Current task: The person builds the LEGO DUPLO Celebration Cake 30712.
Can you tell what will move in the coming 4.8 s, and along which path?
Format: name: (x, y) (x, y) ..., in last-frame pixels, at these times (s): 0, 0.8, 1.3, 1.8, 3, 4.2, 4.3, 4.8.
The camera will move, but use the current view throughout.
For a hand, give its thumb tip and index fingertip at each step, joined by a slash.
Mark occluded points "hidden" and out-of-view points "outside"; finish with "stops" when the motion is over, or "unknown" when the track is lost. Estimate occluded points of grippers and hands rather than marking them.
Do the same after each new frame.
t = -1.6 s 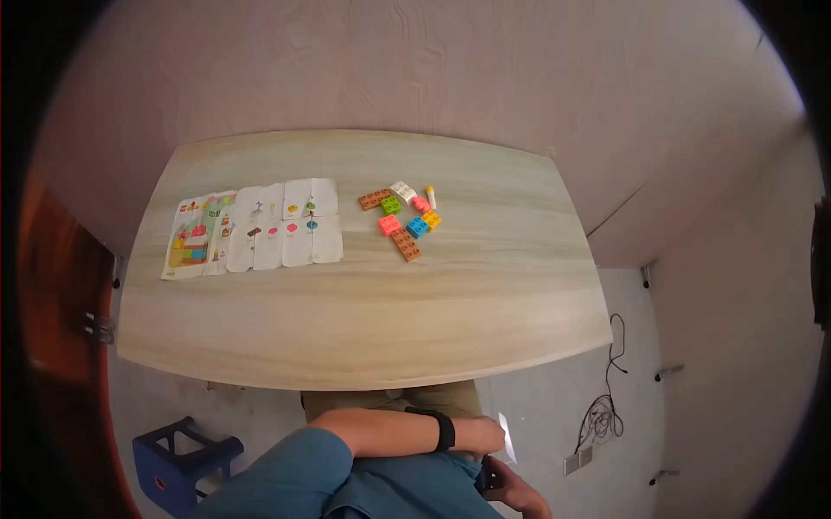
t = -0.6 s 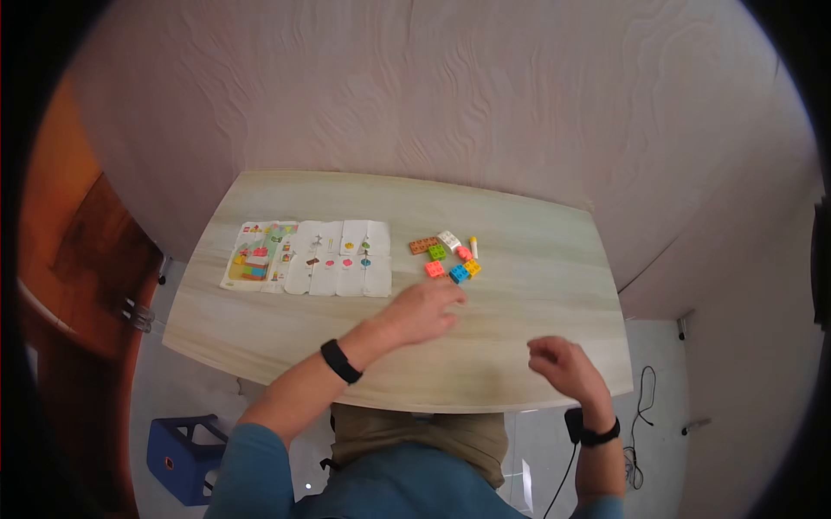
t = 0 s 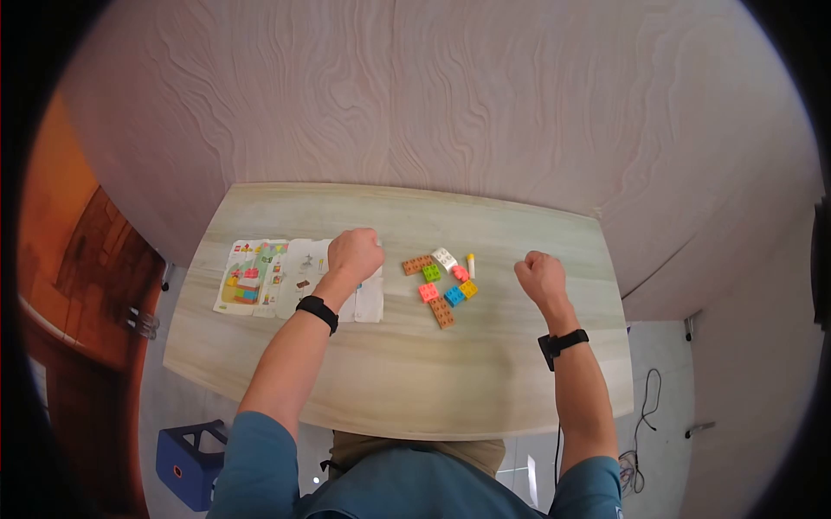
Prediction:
brown 2x4 DUPLO plate: (441, 313) (441, 313) (441, 313) (441, 313) (441, 313) (437, 326) (432, 334) (428, 356)
left hand: (371, 246)/(372, 246) (378, 236)/(377, 239) (375, 238)/(377, 240) (374, 240)/(374, 242) (424, 312)/(431, 283) (415, 311)/(418, 282) (417, 334)/(419, 306) (421, 368)/(421, 344)
right hand: (522, 260)/(529, 269) (527, 254)/(530, 262) (526, 258)/(533, 267) (523, 258)/(532, 268) (472, 308)/(475, 281) (451, 334)/(459, 318) (449, 343)/(453, 326) (451, 312)/(451, 293)

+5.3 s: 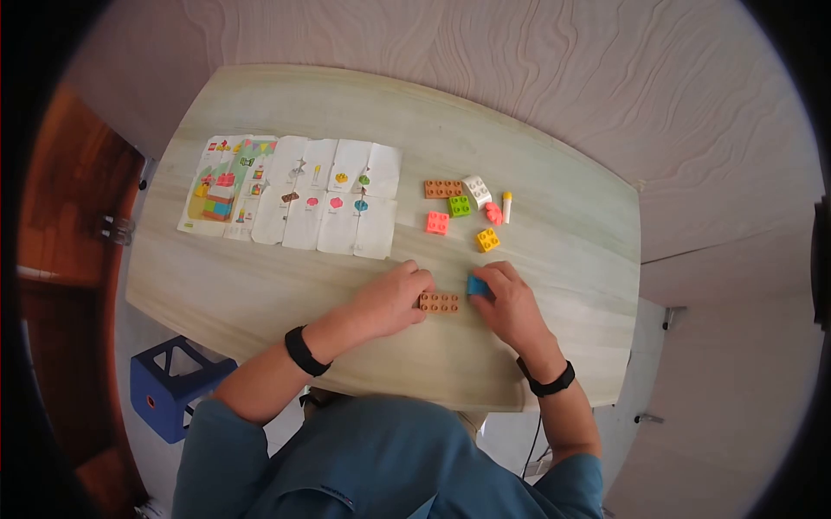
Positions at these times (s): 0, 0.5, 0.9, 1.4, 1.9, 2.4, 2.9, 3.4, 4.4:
blue 2x2 DUPLO brick: (478, 285) (430, 305) (433, 312) (429, 312) (429, 307) (428, 308) (430, 307) (429, 307) hidden
coral pink 2x2 DUPLO brick: (438, 222) (438, 222) (438, 222) (453, 260) (445, 308) (449, 308) (450, 309) (450, 309) hidden
lime green 2x2 DUPLO brick: (458, 205) (458, 205) (458, 205) (458, 205) (458, 205) (458, 205) (452, 208) (454, 250) (428, 306)
right hand: (479, 292)/(476, 270) (438, 315)/(432, 300) (459, 281)/(453, 267) (453, 265)/(450, 254) (450, 318)/(448, 310) (485, 258)/(493, 232) (470, 228)/(463, 208) (460, 255)/(452, 240) (432, 324)/(435, 311)

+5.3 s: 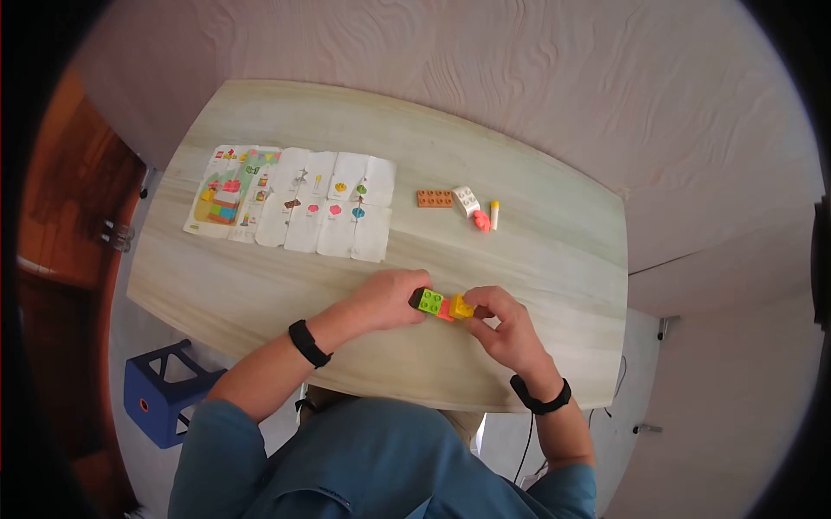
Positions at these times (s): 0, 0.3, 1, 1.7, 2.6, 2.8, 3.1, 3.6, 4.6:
brown 2x4 DUPLO plate: (435, 199) (435, 199) (425, 213) (434, 302) (441, 306) (441, 307) (441, 304) hidden hidden
white curved DUPLO brick: (466, 200) (466, 200) (466, 200) (466, 200) (457, 195) (447, 204) (457, 235) (436, 300) (441, 273)
left hand: (422, 313)/(422, 292) (419, 311)/(418, 292) (419, 311)/(421, 287) (420, 313)/(421, 289) (419, 314)/(422, 288) (419, 314)/(422, 288) (420, 313)/(423, 289) (421, 314)/(420, 289) (433, 290)/(435, 264)
right hand: (470, 318)/(471, 297) (452, 321)/(450, 302) (435, 214)/(424, 208) (448, 315)/(439, 294) (466, 211)/(464, 192) (461, 215)/(456, 197) (466, 247)/(466, 224) (453, 315)/(445, 296) (454, 289)/(449, 268)

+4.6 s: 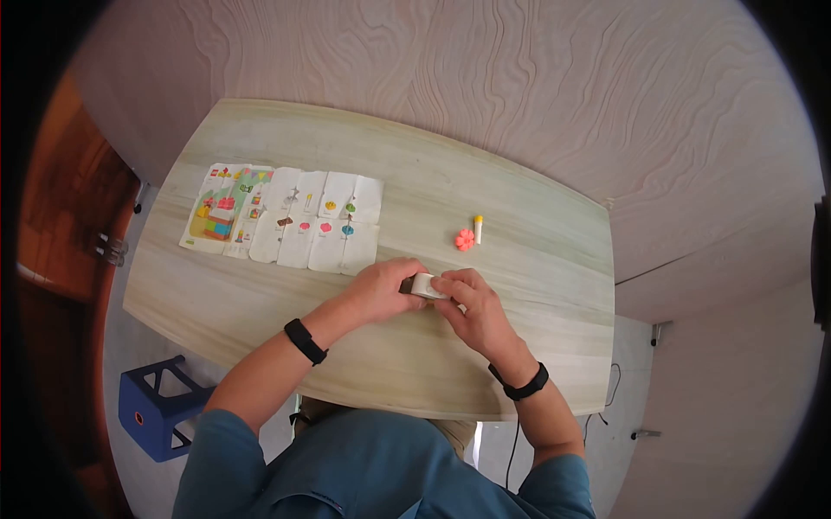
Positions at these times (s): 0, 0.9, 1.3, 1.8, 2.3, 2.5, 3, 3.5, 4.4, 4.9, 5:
coral pink flower piece: (465, 239) (465, 239) (457, 247) (462, 261) (464, 275) (468, 280) (444, 280) stops
white toy candle with yellow flame: (478, 228) (478, 228) (478, 228) (478, 228) (478, 228) (478, 228) (478, 228) (478, 228) (483, 239) (468, 269) (460, 274)
right hand: (441, 300)/(435, 280) (475, 238)/(475, 222) (457, 249)/(456, 242) (474, 255)/(467, 250) (466, 277)/(467, 267) (467, 284)/(468, 271) (442, 293)/(447, 276) (435, 298)/(439, 278) (484, 245)/(490, 243) (462, 275)/(460, 268) (454, 277)/(450, 270)

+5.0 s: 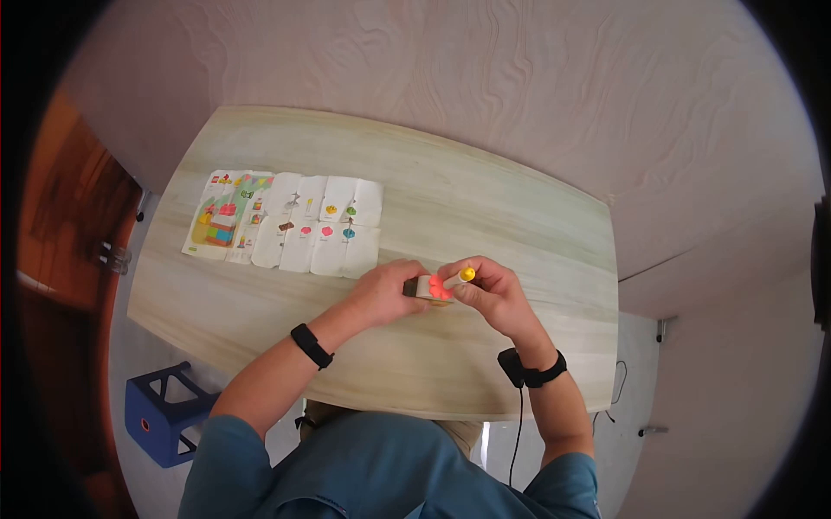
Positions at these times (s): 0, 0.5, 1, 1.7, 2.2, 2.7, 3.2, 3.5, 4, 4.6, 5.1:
white curved DUPLO brick: (427, 287) (426, 286) (436, 269) (436, 218) stops
coral pink flower piece: (440, 287) (437, 285) (443, 262) (441, 210) stops
white toy candle with yellow flame: (460, 278) (450, 278) (452, 253) (449, 197) (453, 194) (453, 194) (453, 194) (453, 194) (453, 194) (453, 194) (491, 178)
left hand: (426, 305)/(423, 279) (427, 303)/(422, 278) (425, 282)/(418, 260) (420, 237)/(416, 215) (421, 234)/(421, 207) (421, 243)/(418, 211) (424, 233)/(421, 211) stops
right hand: (454, 281)/(450, 274) (447, 283)/(445, 273) (478, 285)/(479, 268) (482, 278)/(483, 272) (482, 276)/(483, 273) (485, 270)/(488, 273) (486, 269)/(489, 272) (486, 268)/(488, 271) (481, 268)/(486, 270) (487, 201)/(490, 183) (491, 175)/(486, 159)

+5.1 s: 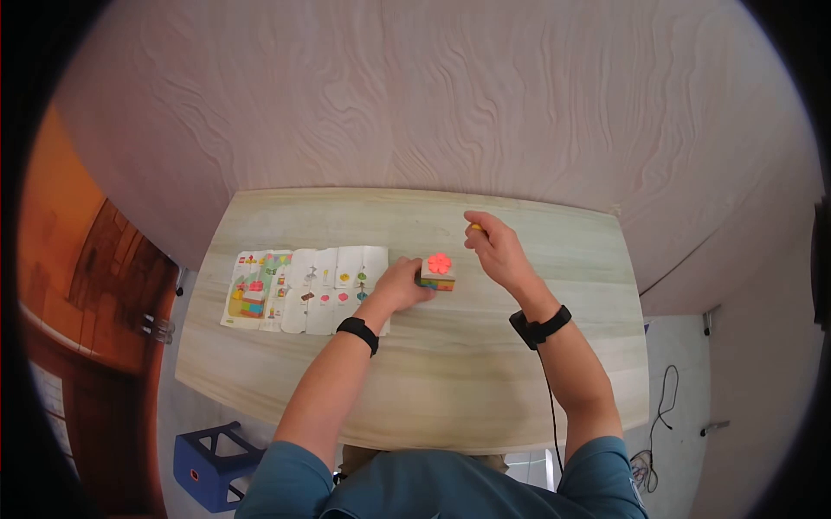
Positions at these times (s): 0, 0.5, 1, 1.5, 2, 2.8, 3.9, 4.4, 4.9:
brown 2x4 DUPLO plate: (438, 279) (438, 279) (438, 279) (438, 279) (438, 279) (473, 263) (434, 279) (423, 260) (424, 261)
white curved DUPLO brick: (438, 272) (438, 272) (438, 272) (438, 272) (438, 272) (477, 255) (500, 279) hidden hidden
coral pink flower piece: (439, 263) (439, 263) (436, 265) (478, 265) (459, 270) (459, 270) (459, 270) (459, 270) hidden
white toy candle with yellow flame: (475, 228) (483, 255) (491, 254) stops
left hand: (432, 291)/(424, 269) (431, 291)/(424, 269) (432, 292)/(426, 271) (430, 291)/(424, 268) (432, 294)/(422, 269) (431, 301)/(423, 280) (436, 285)/(427, 270) (425, 265)/(412, 251) (429, 288)/(421, 270)
right hand: (472, 227)/(467, 212) (485, 252)/(481, 242) (434, 272)/(429, 249) (474, 266)/(475, 254) (461, 268)/(464, 251) (474, 255)/(474, 241) (501, 281)/(498, 266) (456, 298)/(452, 273) (436, 290)/(436, 271)

